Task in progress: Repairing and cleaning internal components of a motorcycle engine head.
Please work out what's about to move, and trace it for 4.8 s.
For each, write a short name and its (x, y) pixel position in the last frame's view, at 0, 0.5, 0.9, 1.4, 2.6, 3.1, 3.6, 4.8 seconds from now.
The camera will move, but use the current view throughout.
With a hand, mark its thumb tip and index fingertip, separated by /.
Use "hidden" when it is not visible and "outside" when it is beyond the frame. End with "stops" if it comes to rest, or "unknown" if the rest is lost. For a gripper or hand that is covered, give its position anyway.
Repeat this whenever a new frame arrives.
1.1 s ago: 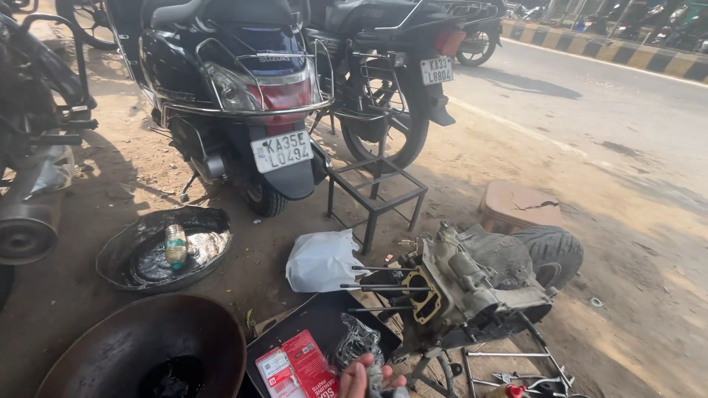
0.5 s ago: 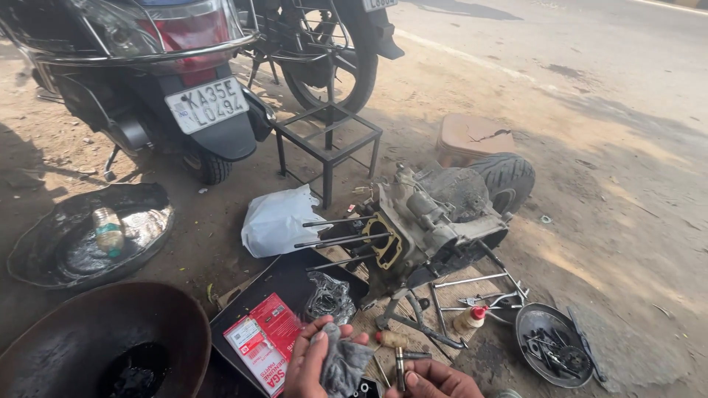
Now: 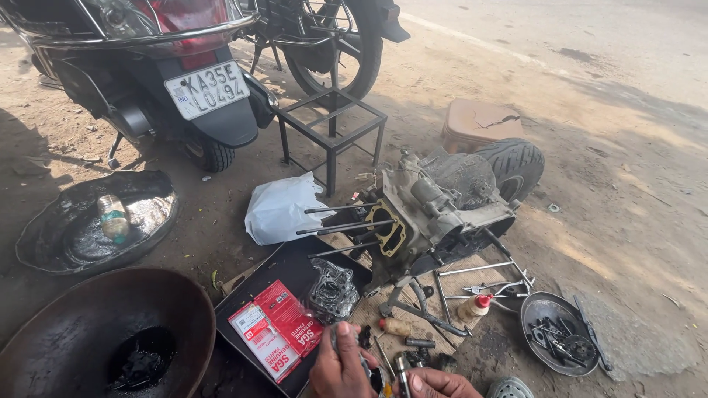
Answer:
grey cleaning rag: (365, 370) (414, 366) (410, 375) stops
steel rocker shaft: (403, 378) (418, 354) (430, 342) (448, 327) (436, 315) (438, 316) (502, 300) (502, 307)
steel rocker shaft: hidden hidden hidden outside hidden (352, 380) (340, 360) (357, 366)
left hand: (347, 325)/(362, 333) (420, 366)/(410, 345) (387, 347)/(407, 351) outside (329, 374)/(328, 362) (346, 387)/(348, 377) (340, 369)/(334, 358) (356, 372)/(356, 356)
right hand: (416, 374)/(399, 376) (430, 368)/(418, 364) (420, 367)/(418, 350) (446, 338)/(450, 329) (446, 317)/(437, 323) (445, 321)/(438, 327) (509, 307)/(496, 308) (510, 315)/(507, 313)

